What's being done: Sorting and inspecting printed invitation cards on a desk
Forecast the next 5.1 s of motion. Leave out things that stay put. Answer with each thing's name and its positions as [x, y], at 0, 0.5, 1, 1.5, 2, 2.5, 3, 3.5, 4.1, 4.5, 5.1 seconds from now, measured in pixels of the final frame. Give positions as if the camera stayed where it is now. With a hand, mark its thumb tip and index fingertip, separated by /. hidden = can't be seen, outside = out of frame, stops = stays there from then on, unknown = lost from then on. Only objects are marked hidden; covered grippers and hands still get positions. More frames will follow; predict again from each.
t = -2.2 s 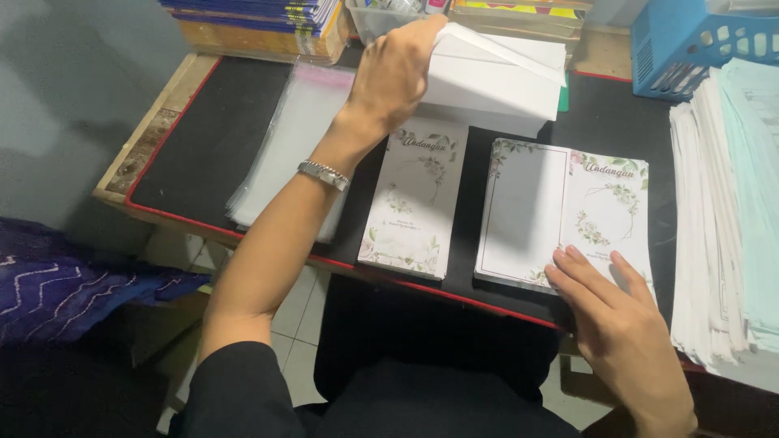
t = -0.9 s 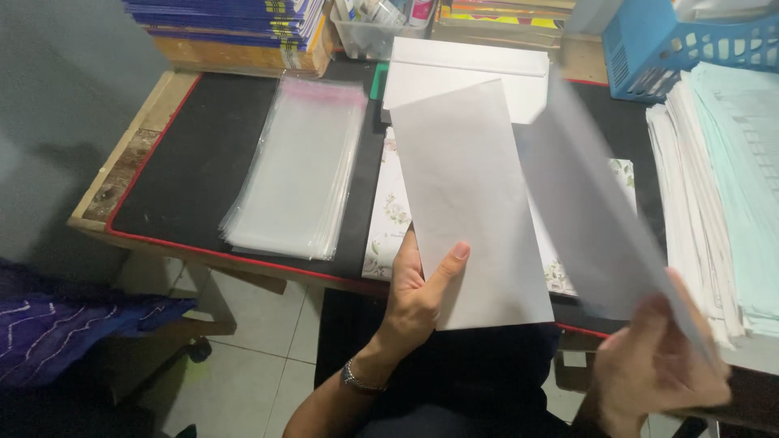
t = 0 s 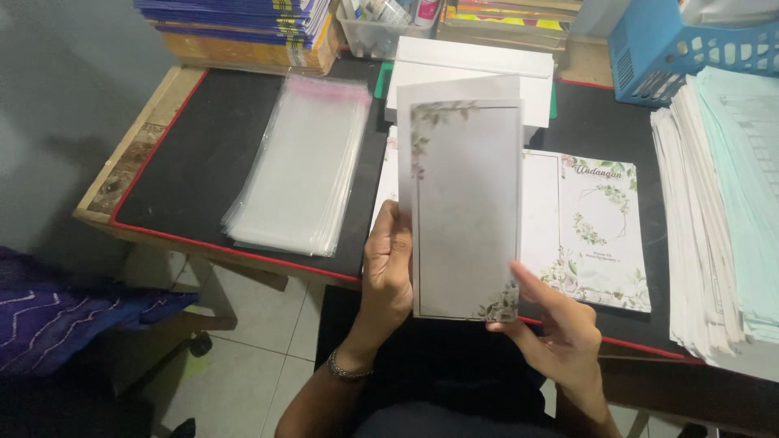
white envelope: [460, 89] [459, 94] [453, 88] [421, 82] [388, 108] [423, 80] [437, 121] [445, 136] stops
floral invitation card: [466, 211] [462, 218] [459, 207] [454, 199] [436, 198] [406, 177] [420, 200] [425, 209] stops
left hand: [404, 217]/[414, 236] [399, 224]/[410, 207] [445, 231]/[429, 194] [444, 235]/[412, 192] [454, 266]/[487, 237] [388, 203]/[359, 159] [402, 218]/[398, 186] [432, 233]/[427, 204] [457, 252]/[436, 213] [456, 253]/[436, 213] [465, 185]/[442, 140]
right hand: [494, 318]/[517, 273] [490, 318]/[512, 279] [492, 312]/[524, 265] [491, 312]/[505, 282] [502, 294]/[473, 280] [532, 265]/[525, 250] [522, 262]/[515, 246] [518, 262]/[511, 251] [564, 303]/[569, 258] [564, 310]/[562, 264] [564, 309]/[557, 277]

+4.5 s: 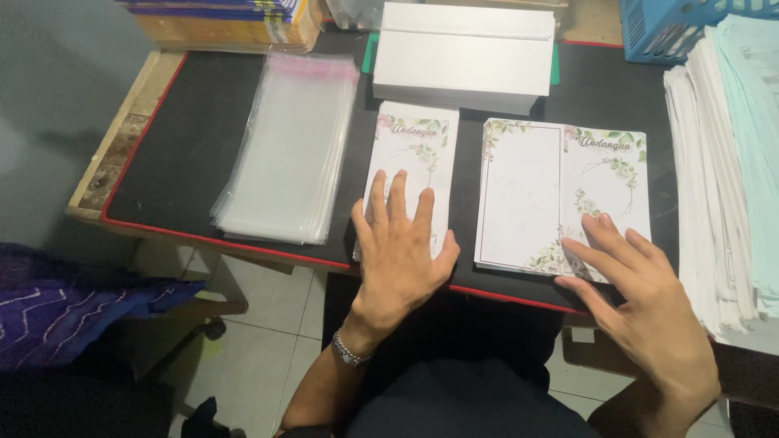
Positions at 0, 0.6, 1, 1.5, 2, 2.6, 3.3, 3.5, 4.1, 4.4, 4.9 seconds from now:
white envelope: [465, 49] [465, 49] [465, 49] [477, 44] [489, 31] [458, 146] [429, 73] [462, 63] [474, 42] [465, 39] [463, 73]
floral invitation card: [561, 198] [561, 198] [566, 198] [562, 199] [560, 196] [704, 198] [452, 195] [468, 182] [472, 170] [479, 175] [478, 176]
left hand: [449, 234]/[428, 193] [455, 162]/[429, 114] [451, 108]/[454, 33] [413, 67]/[454, 51] [392, 47]/[437, 13] [426, 177]/[425, 141] [412, 203]/[427, 179] [425, 211]/[452, 188] [451, 218]/[407, 167] [465, 227]/[450, 169] [463, 235]/[483, 225]
right hand: [564, 290]/[562, 243] [564, 289]/[556, 256] [575, 277]/[562, 251] [577, 271]/[562, 252] [586, 257]/[566, 237] [770, 274]/outside [484, 304]/[511, 258] [488, 297]/[516, 256] [494, 292]/[515, 250] [505, 297]/[541, 253] [479, 293]/[464, 281]

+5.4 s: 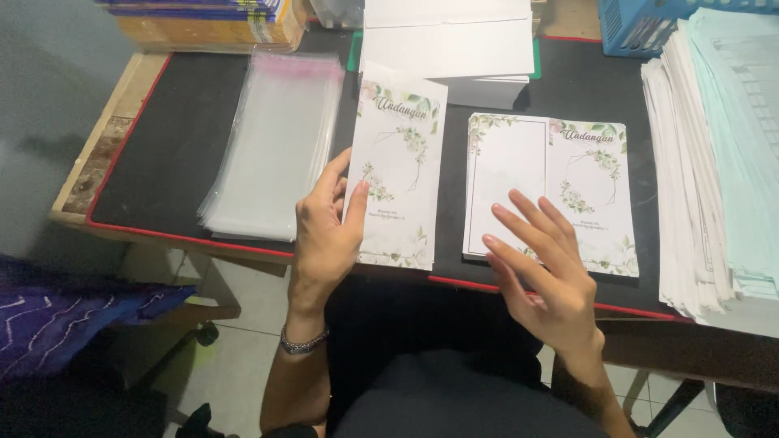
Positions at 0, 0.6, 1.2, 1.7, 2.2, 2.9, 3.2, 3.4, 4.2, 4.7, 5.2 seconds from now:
white envelope: [405, 75] [410, 109] [410, 109] [410, 109] [410, 109] [410, 109] [410, 109] hidden hidden hidden hidden
white envelope: [448, 35] [448, 35] [448, 35] [448, 35] [448, 35] [448, 6] [377, 47] [381, 102] [405, 76] [453, 60] [469, 75]
floral invitation card: [548, 192] [548, 192] [548, 192] [548, 192] [548, 192] [544, 195] [576, 174] [629, 171] [454, 194] [485, 180] [477, 195]
left hand: [367, 184]/[357, 145] [387, 194]/[371, 167] [448, 228]/[406, 170] [457, 225]/[406, 159] [432, 105]/[424, 24] [370, 42]/[403, 18] [372, 18]/outside [399, 125]/[392, 79] [420, 208]/[439, 187] [417, 208]/[435, 233] [422, 214]/[428, 185]
right hand: [490, 253]/[485, 241] [511, 239]/[500, 233] [500, 240]/[493, 233] [507, 246]/[499, 232] [531, 280]/[532, 228] [562, 259]/[551, 243] [634, 233]/[626, 205] [704, 231]/[704, 209] [480, 307]/[502, 236] [490, 304]/[522, 236] [477, 313]/[488, 252]

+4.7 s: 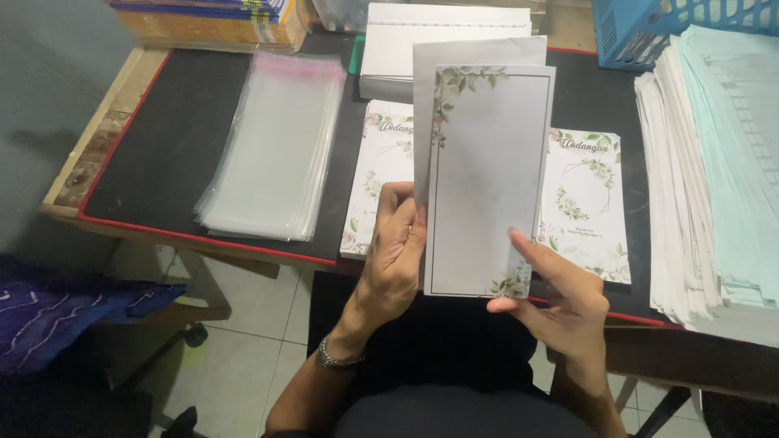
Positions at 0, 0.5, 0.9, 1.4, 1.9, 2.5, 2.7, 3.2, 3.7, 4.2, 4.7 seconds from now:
white envelope: [480, 54] [488, 72] [450, 67] [431, 60] [453, 70] [412, 72] [417, 101] [431, 108] stops
floral invitation card: [487, 183] [481, 196] [451, 190] [443, 183] [457, 190] [398, 169] [404, 182] stops
white envelope: [444, 29] [444, 29] [444, 29] [444, 29] [444, 29] [444, 29] [444, 29] [444, 29] [444, 29] [444, 29] [464, 42]
left hand: [420, 208]/[437, 234] [427, 213]/[430, 186] [431, 209]/[389, 144] [438, 211]/[359, 144] [463, 240]/[490, 215] [382, 185]/[352, 139] [386, 192]/[359, 151] [463, 227]/[420, 182] [445, 236]/[420, 191] [419, 95]/[421, 61] [412, 87]/[421, 66]
right hand: [488, 306]/[522, 239] [476, 315]/[488, 254] [470, 307]/[516, 218] [481, 296]/[512, 237] [460, 304]/[450, 289] [506, 253]/[501, 244] [514, 250]/[506, 243] [514, 251]/[505, 243] [539, 252]/[538, 232] [544, 284]/[543, 238] [547, 282]/[538, 240]

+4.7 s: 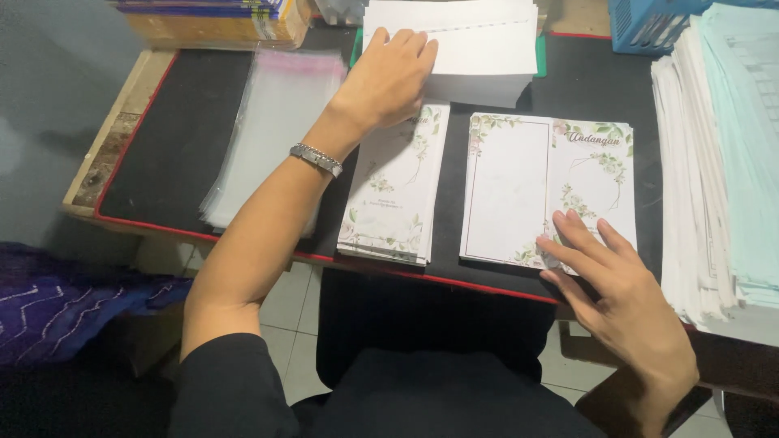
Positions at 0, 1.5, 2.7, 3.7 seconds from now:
white envelope: [453, 36] [402, 193] [416, 54] [420, 60]
floral invitation card: [549, 192] [677, 162] [444, 187] [453, 181]
left hand: [412, 81]/[421, 59] [426, 212]/[433, 173] [389, 230]/[380, 190] [442, 237]/[461, 232]
right hand: [548, 282]/[538, 239] [702, 266]/[679, 307] [471, 300]/[491, 257] [453, 280]/[444, 258]

